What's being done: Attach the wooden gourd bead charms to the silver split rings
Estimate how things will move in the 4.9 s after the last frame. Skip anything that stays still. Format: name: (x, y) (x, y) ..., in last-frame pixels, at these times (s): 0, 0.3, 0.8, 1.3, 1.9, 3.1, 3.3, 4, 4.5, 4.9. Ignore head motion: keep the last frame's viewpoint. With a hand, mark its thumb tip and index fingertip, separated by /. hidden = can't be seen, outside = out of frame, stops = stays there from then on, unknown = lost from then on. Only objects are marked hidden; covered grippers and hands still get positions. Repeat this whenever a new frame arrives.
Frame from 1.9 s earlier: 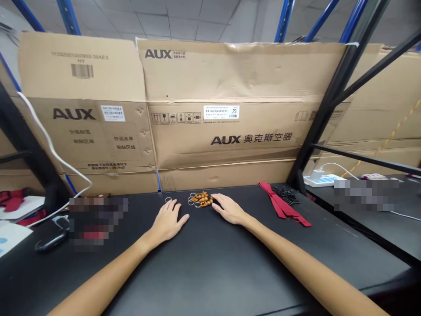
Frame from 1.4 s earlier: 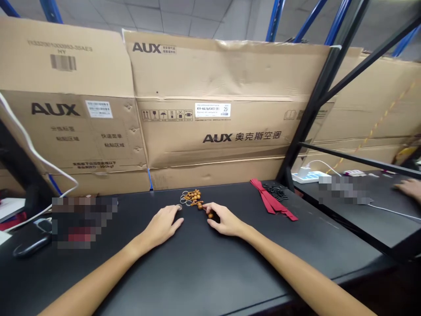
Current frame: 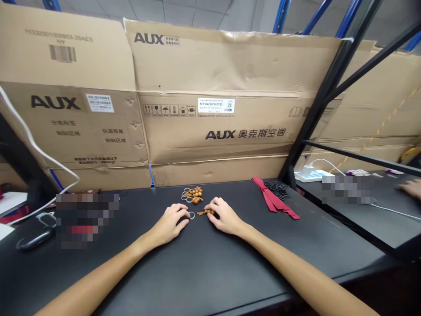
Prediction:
wooden gourd bead charm: (209, 212) (209, 211) (204, 216) (204, 216) (207, 220) (202, 221) (203, 222) (202, 220) (203, 215) (200, 221)
left hand: (188, 220)/(190, 220) (186, 217)/(187, 222) (186, 217)/(186, 223) (185, 217)/(185, 223) (186, 219)/(187, 222) (191, 220)/(190, 228) (191, 220)/(190, 228) (191, 221)/(192, 227) (192, 223)/(193, 229) (191, 223)/(188, 225)
right hand: (210, 214)/(205, 211) (210, 214)/(209, 210) (207, 215)/(206, 218) (206, 214)/(208, 218) (210, 224)/(206, 217) (202, 223)/(199, 223) (202, 225)/(199, 224) (199, 224)/(198, 224) (201, 218)/(200, 216) (201, 226)/(203, 223)

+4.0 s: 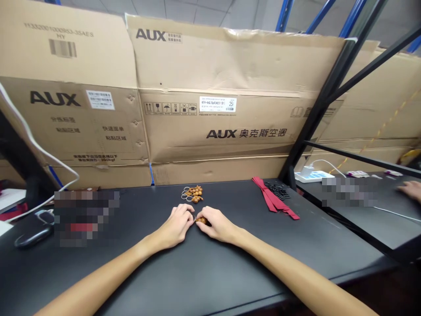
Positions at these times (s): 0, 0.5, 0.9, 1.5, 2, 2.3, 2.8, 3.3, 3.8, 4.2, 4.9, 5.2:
silver split ring: hidden hidden (191, 219) (192, 219) (192, 218) (192, 218) (193, 218) (191, 207) stops
wooden gourd bead charm: (202, 219) (203, 214) (200, 220) (200, 218) (199, 218) (200, 216) (200, 213) (202, 208) stops
left hand: (191, 219)/(192, 226) (192, 222)/(193, 227) (191, 222)/(188, 224) (191, 222)/(189, 224) (190, 220)/(189, 224) (190, 221)/(189, 224) (190, 220)/(190, 225) (188, 214)/(192, 207) (185, 214)/(181, 200) (187, 219)/(183, 202) (191, 230)/(189, 205) (191, 230)/(189, 205)
right hand: (199, 223)/(198, 223) (201, 217)/(200, 215) (201, 225)/(203, 222) (200, 223)/(202, 220) (200, 224)/(202, 221) (200, 221)/(203, 219) (201, 217)/(204, 216) (203, 211)/(203, 206) (205, 215)/(208, 198) stops

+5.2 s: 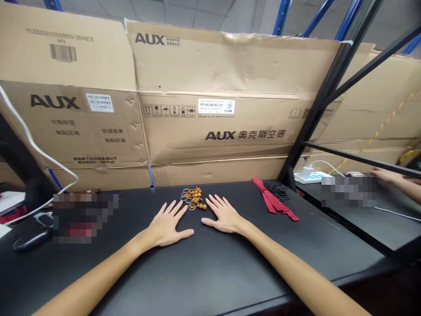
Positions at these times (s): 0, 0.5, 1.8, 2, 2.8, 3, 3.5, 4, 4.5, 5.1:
silver split ring: (191, 206) (191, 206) (192, 214) (196, 218) (192, 221) (193, 221) (193, 221) (193, 221) (190, 218) (187, 215)
wooden gourd bead charm: (202, 206) (202, 206) (200, 208) (203, 213) (200, 219) (201, 217) (199, 221) (202, 215) (199, 220) (212, 205)
left hand: (190, 232)/(189, 207) (191, 232)/(188, 207) (191, 228)/(192, 218) (191, 230)/(194, 222) (192, 227)/(191, 226) (191, 225)/(192, 229) (191, 225)/(192, 229) (190, 223)/(192, 228) (190, 225)/(190, 227) (185, 217)/(186, 220)
right hand: (203, 220)/(206, 199) (204, 220)/(206, 198) (202, 216)/(199, 205) (203, 216)/(202, 214) (199, 224)/(199, 221) (199, 221)/(200, 219) (198, 226)/(197, 223) (200, 219)/(200, 218) (198, 225)/(197, 223) (211, 207)/(213, 207)

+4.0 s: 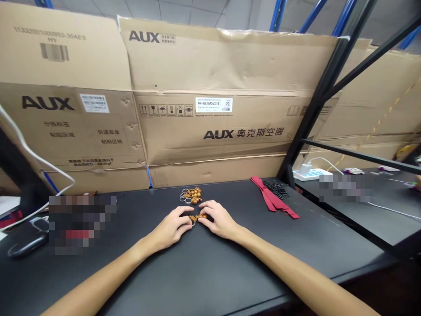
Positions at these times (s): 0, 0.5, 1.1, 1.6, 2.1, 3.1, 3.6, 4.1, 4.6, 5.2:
silver split ring: (193, 222) (189, 219) (186, 216) (177, 210) (166, 203) stops
wooden gourd bead charm: (201, 217) (198, 221) (212, 206) (216, 202) stops
silver split ring: (188, 201) (188, 201) (188, 201) (189, 201) (196, 229) (194, 226) (194, 224) (194, 225) (176, 206) (174, 204)
wooden gourd bead charm: (195, 200) (195, 200) (195, 200) (196, 201) (201, 215) (200, 224) (202, 223) (201, 218) (207, 207) hidden
silver split ring: (183, 198) (183, 198) (183, 198) (183, 198) (183, 198) (183, 198) (183, 198) (183, 198) (183, 198) (200, 226)
wooden gourd bead charm: (197, 195) (197, 195) (197, 195) (197, 195) (197, 195) (197, 195) (197, 195) (197, 195) (197, 195) (194, 213)
left hand: (190, 224)/(191, 229) (190, 226)/(190, 228) (184, 218)/(185, 221) (187, 214)/(190, 205) (192, 232)/(198, 233) (194, 229)/(193, 231) (193, 225)/(192, 230) (193, 227)/(194, 231) (179, 209)/(179, 207) (198, 240)/(202, 236)
right hand: (200, 220)/(200, 219) (198, 226)/(196, 224) (210, 207)/(212, 207) (202, 214)/(198, 202) (203, 223)/(201, 221) (201, 223)/(201, 227) (200, 223)/(201, 227) (203, 216)/(204, 220) (208, 207)/(208, 205) (204, 218)/(196, 216)

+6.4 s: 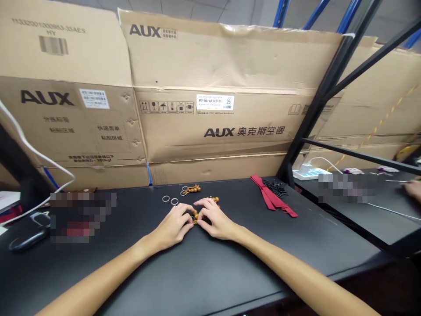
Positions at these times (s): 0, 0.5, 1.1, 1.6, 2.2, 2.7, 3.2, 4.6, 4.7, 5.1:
silver split ring: (193, 220) (193, 221) (192, 222) hidden hidden hidden (189, 215) (176, 202) stops
wooden gourd bead charm: (196, 216) (197, 213) (197, 215) (198, 216) (198, 218) (203, 211) (207, 205) (217, 205) stops
silver split ring: (183, 193) (183, 193) (183, 193) (183, 193) (183, 193) (183, 193) (183, 193) (191, 226) stops
wooden gourd bead charm: (193, 190) (193, 190) (193, 190) (193, 190) (193, 190) (193, 190) (193, 190) (200, 221) stops
left hand: (192, 224)/(191, 227) (192, 223)/(192, 228) (192, 224)/(192, 228) (191, 223)/(192, 227) (192, 222)/(192, 227) (193, 224)/(193, 227) (188, 218)/(189, 221) (191, 233)/(189, 232) (191, 231)/(189, 232) (189, 227)/(191, 233)
right hand: (199, 221)/(200, 223) (201, 217)/(201, 219) (200, 219)/(201, 221) (198, 223)/(197, 222) (197, 224)/(198, 223) (198, 224)/(197, 225) (206, 210)/(205, 210) (200, 222)/(200, 224) stops

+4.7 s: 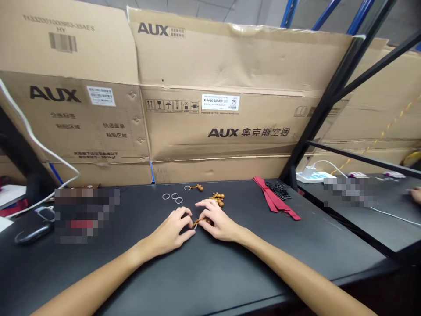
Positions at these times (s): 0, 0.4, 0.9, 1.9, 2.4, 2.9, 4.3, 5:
silver split ring: (195, 225) (194, 224) (195, 223) (195, 223) (193, 223) (191, 223) (171, 203) (171, 203)
wooden gourd bead charm: (203, 220) (202, 221) (203, 223) (203, 220) (199, 224) (201, 214) (219, 200) (219, 200)
silver split ring: (187, 188) (187, 188) (187, 188) (187, 188) (187, 188) (187, 188) (201, 223) (197, 225)
wooden gourd bead charm: (199, 188) (199, 188) (199, 188) (199, 188) (199, 188) (199, 188) (194, 211) (201, 223)
left hand: (193, 230)/(191, 231) (191, 226)/(193, 232) (193, 227)/(193, 231) (191, 226)/(193, 232) (192, 226)/(193, 231) (190, 225)/(190, 229) (197, 234)/(201, 232) (195, 228)/(196, 230)
right hand: (201, 222)/(201, 224) (200, 222)/(200, 225) (199, 225)/(199, 228) (201, 219)/(201, 222) (200, 223)/(199, 226) (204, 215)/(203, 216) (207, 219)/(195, 215) (201, 222)/(202, 225)

